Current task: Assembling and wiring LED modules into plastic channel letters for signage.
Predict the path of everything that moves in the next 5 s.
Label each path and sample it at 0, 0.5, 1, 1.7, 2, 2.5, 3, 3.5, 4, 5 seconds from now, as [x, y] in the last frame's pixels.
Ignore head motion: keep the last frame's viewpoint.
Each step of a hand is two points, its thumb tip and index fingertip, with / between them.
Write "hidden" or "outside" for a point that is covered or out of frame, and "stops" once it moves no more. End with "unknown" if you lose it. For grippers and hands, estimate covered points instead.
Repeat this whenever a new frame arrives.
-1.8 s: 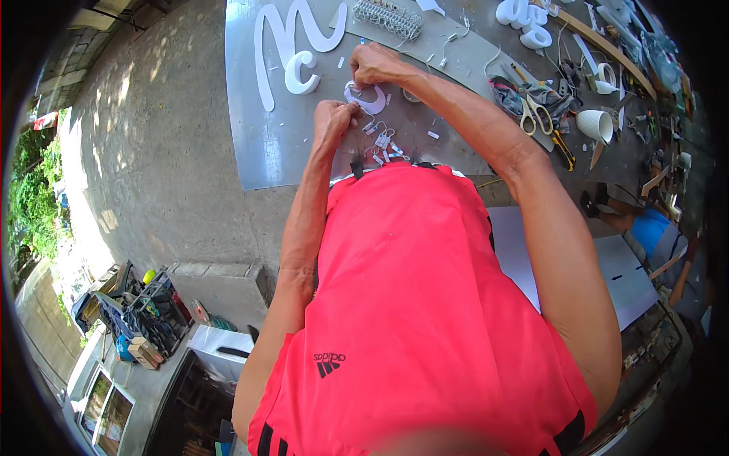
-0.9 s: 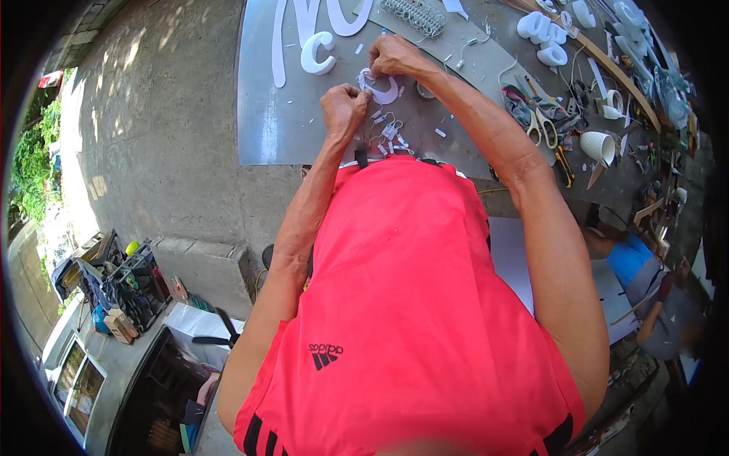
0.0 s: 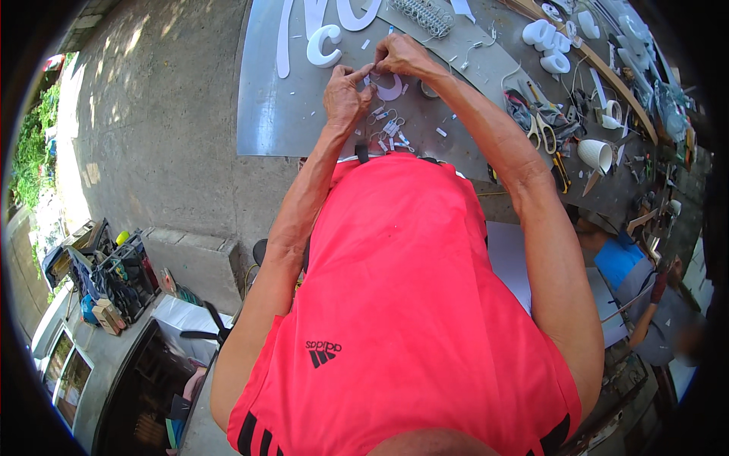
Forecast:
white C-shaped channel letter shell: [322, 47] [322, 47] [324, 46] [418, 2] [468, 13] [467, 20] [467, 28] [466, 32] [466, 36] [465, 41]
right hand: [379, 71]/[379, 64] [402, 81]/[402, 76] [342, 62]/[339, 48] [434, 35]/outside [471, 59]/[489, 9] unknown

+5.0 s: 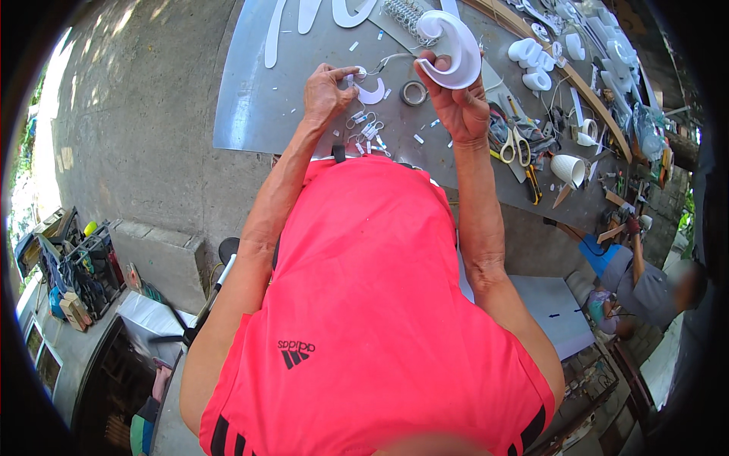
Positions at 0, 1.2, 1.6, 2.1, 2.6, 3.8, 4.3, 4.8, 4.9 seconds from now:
white C-shaped channel letter shell: [454, 51] [453, 54] [453, 53] [452, 54] [397, 41] [358, 33] stops
wired string of white LED modules: [367, 125] [365, 125] [368, 127] [369, 127] [368, 126] [366, 131] [363, 130] [378, 127] [382, 127]
right hand: [458, 93]/[476, 49] [458, 96]/[473, 50] [457, 94]/[472, 50] [457, 94]/[470, 50] [411, 62]/[413, 32] [384, 103]/[379, 94] [367, 117]/[363, 112] [375, 120]/[375, 112] [383, 112]/[380, 105]

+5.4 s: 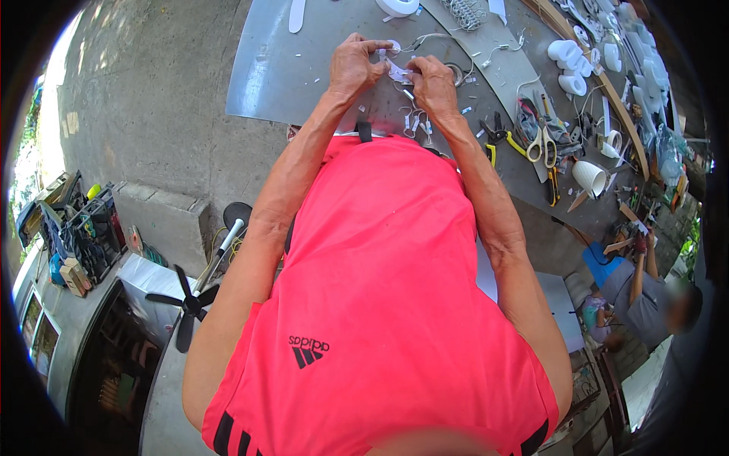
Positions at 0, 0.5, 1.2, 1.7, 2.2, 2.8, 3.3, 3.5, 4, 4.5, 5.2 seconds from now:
wired string of white LED modules: [410, 107] [406, 103] [400, 103] [398, 101] [399, 100] [401, 99] [401, 99] [401, 98] [400, 95] stops
right hand: [412, 72]/[408, 69] [413, 84]/[410, 76] [411, 95]/[404, 76] [409, 91]/[404, 76] [410, 90]/[404, 76] [413, 93]/[408, 77] [411, 100]/[408, 77] [414, 101]/[408, 77] stops

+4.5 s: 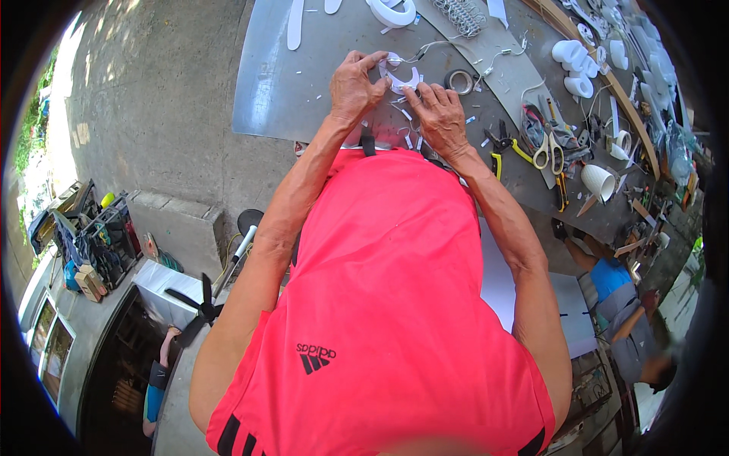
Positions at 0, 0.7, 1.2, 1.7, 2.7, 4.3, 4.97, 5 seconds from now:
white C-shaped channel letter shell: [391, 13] [391, 13] [391, 13] [391, 13] [391, 13] [392, 6] [414, 39] [416, 43]
wired string of white LED modules: [402, 107] [401, 103] [401, 103] [406, 108] [410, 111] [426, 106] stops
left hand: [388, 81]/[386, 54] [387, 82]/[398, 65] [384, 97]/[396, 84] [393, 101]/[399, 85] [390, 102]/[399, 84] [415, 26]/[394, 4] [371, 38]/[398, 26] [371, 41]/[400, 29]
right hand: [423, 108]/[407, 87] [418, 107]/[408, 87] [419, 107]/[407, 86] [423, 104]/[415, 87] [409, 95]/[420, 93] [446, 85]/[445, 77] [452, 87]/[443, 79] [452, 88]/[443, 79]

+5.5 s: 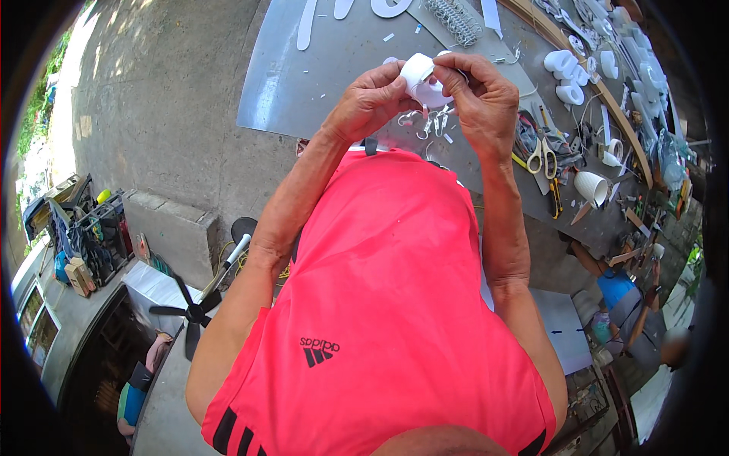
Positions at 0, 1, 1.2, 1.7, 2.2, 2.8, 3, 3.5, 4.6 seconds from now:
white C-shaped channel letter shell: [423, 80] [429, 119] [428, 117] [427, 131] [427, 138] [424, 142] [424, 137] [419, 121] [416, 115]
wired string of white LED modules: [431, 119] [403, 123] [400, 119] [395, 131] [394, 138] [394, 139] [397, 134] [399, 113] [404, 107]
left hand: [400, 77]/[425, 70] [406, 81]/[420, 111] [406, 82]/[419, 110] [417, 100]/[428, 112] [417, 113]/[424, 123] [413, 119]/[420, 128] [412, 117]/[423, 123] [404, 105]/[419, 97] [407, 110]/[416, 92]
right hand: [439, 73]/[436, 63] [433, 93]/[430, 87] [431, 96]/[433, 90] [427, 98]/[429, 94] [422, 111]/[422, 99] [419, 110]/[419, 102] [422, 105]/[422, 99] [430, 102]/[425, 94] [430, 108]/[428, 103]

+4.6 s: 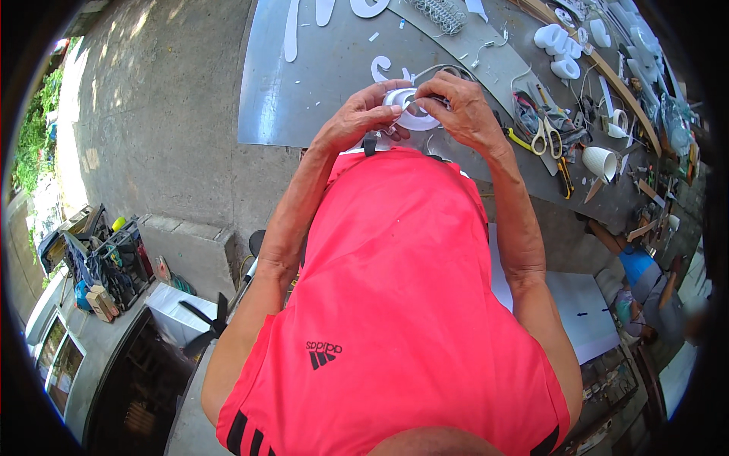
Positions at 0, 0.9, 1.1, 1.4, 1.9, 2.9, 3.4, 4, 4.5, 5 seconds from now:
white C-shaped channel letter shell: [411, 111] [407, 93] [406, 96] [404, 99] [402, 105] [410, 122] [409, 115] [395, 103] [372, 82] [363, 80]
wired string of white LED modules: [398, 104] [396, 90] [397, 89] [395, 89] [392, 97] [395, 116] [390, 118] [396, 128] [393, 124] [394, 116]
left hand: [401, 107]/[408, 88] [389, 87]/[397, 72] [385, 88]/[394, 74] [386, 89]/[394, 75] [386, 95]/[394, 83] [392, 113]/[401, 102] [391, 109]/[395, 95] [375, 103]/[373, 79] [372, 105]/[364, 72] [359, 94]/[339, 65]
right hand: [423, 102]/[421, 96] [412, 71]/[410, 66] [410, 71]/[408, 66] [406, 68]/[402, 64] [403, 88]/[405, 81] [410, 105]/[412, 101] [402, 101]/[408, 97] [420, 120]/[427, 120] [420, 117]/[426, 119] [421, 106]/[427, 109]

